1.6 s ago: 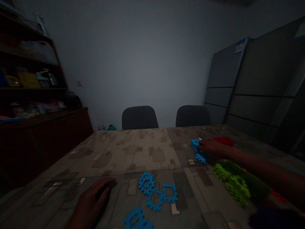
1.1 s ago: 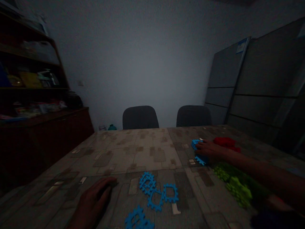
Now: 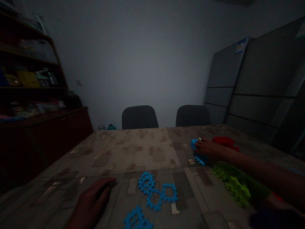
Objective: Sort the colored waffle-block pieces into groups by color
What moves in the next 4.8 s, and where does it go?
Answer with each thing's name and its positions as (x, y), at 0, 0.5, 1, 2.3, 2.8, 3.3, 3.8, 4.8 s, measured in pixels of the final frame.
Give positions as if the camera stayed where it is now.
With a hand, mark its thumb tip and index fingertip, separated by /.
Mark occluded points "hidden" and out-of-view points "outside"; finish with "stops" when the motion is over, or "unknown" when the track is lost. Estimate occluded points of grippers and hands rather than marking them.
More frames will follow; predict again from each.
blue waffle ring piece: (147, 186) (147, 186) (147, 186) (147, 186) (147, 186) (147, 192) stops
small stack of blue waffle squares: (137, 220) (137, 220) (137, 220) (137, 220) (137, 220) (137, 220) outside outside
left hand: (109, 186)/(115, 183) (109, 187)/(114, 183) (109, 186)/(114, 183) (109, 186)/(115, 184) (111, 189)/(119, 187) (117, 194)/(126, 190) outside/(134, 218) outside
right hand: (205, 159)/(196, 153) (207, 155)/(198, 147) (212, 150)/(203, 144) (198, 153)/(200, 150) (157, 188)/(153, 167) (154, 191)/(152, 173) (173, 213)/(165, 188) (171, 207)/(167, 200)

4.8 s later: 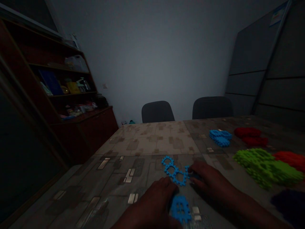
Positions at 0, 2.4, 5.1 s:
right hand: (193, 181)/(188, 176) (209, 132)/(209, 129) unknown

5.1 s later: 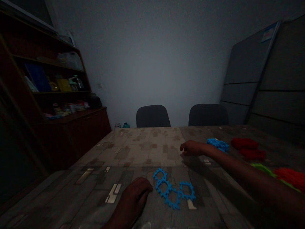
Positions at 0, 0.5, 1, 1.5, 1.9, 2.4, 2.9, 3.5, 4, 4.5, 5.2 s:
blue square waffle frame: (187, 190) (187, 190) (186, 189) (189, 193) (190, 191) (190, 196) (189, 199) (193, 202) (196, 205) (194, 204) hidden
blue waffle ring piece: (173, 198) (173, 198) (173, 198) (173, 198) (173, 198) (173, 198) (173, 198) (173, 199) (181, 200) stops
blue waffle ring piece: (163, 187) (157, 196) (163, 196) (162, 199) (162, 204) (165, 214) (166, 218) stops
blue waffle frame piece: (160, 176) (159, 185) (157, 196) (156, 200) (155, 209) (154, 223) (153, 226) (152, 228) stops
left hand: (144, 192)/(152, 194) (141, 186)/(147, 182) (152, 208)/(158, 183) (154, 205)/(158, 186) (153, 206)/(160, 191) (154, 204)/(161, 202) (156, 208)/(162, 207) (149, 200)/(158, 202) stops

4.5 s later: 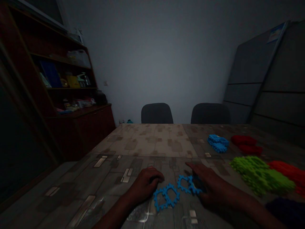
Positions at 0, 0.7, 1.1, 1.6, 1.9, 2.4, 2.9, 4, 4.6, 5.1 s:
blue square waffle frame: (195, 186) hidden hidden (189, 180) (190, 186) (187, 177) hidden hidden hidden hidden
blue waffle ring piece: (171, 195) (171, 195) (171, 195) (171, 195) (171, 195) (171, 195) (171, 195) (170, 195) (181, 189) hidden
left hand: (157, 181)/(164, 183) (157, 182)/(164, 183) (157, 181)/(164, 183) (157, 181)/(164, 182) (157, 181)/(164, 183) (157, 181)/(164, 183) (157, 181)/(164, 182) (158, 181)/(166, 179) (159, 183)/(166, 181) (154, 172)/(159, 171)
right hand: (205, 197)/(186, 165) (186, 195)/(180, 166) (191, 197)/(179, 169) (189, 189)/(183, 164) (198, 198)/(182, 170) (191, 188)/(183, 164) (192, 197)/(180, 170) (176, 209)/(166, 175) (187, 200)/(178, 171) (168, 218)/(158, 178)

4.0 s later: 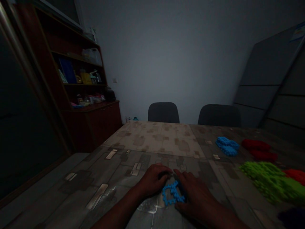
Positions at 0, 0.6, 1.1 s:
blue waffle ring piece: (177, 191) (189, 187) hidden
left hand: (166, 177)/(173, 176) (166, 179)/(173, 178) (162, 168)/(166, 168)
right hand: (183, 205)/(174, 172) (194, 199)/(185, 170) (175, 212)/(166, 174)

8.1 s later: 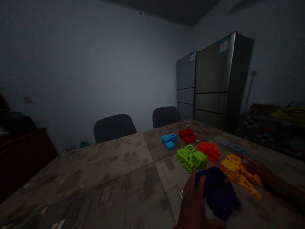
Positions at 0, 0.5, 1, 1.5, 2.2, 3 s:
pile of purple waffle pieces: (219, 191) (219, 191) (220, 194) (198, 204) (113, 224) outside
pile of yellow waffle pieces: hidden hidden (234, 180) (214, 189) (137, 193) (113, 212)
left hand: outside/(201, 178) outside/(202, 181) outside/(209, 185) (186, 213)/(186, 193) (97, 203)/(98, 192) outside/(52, 227)

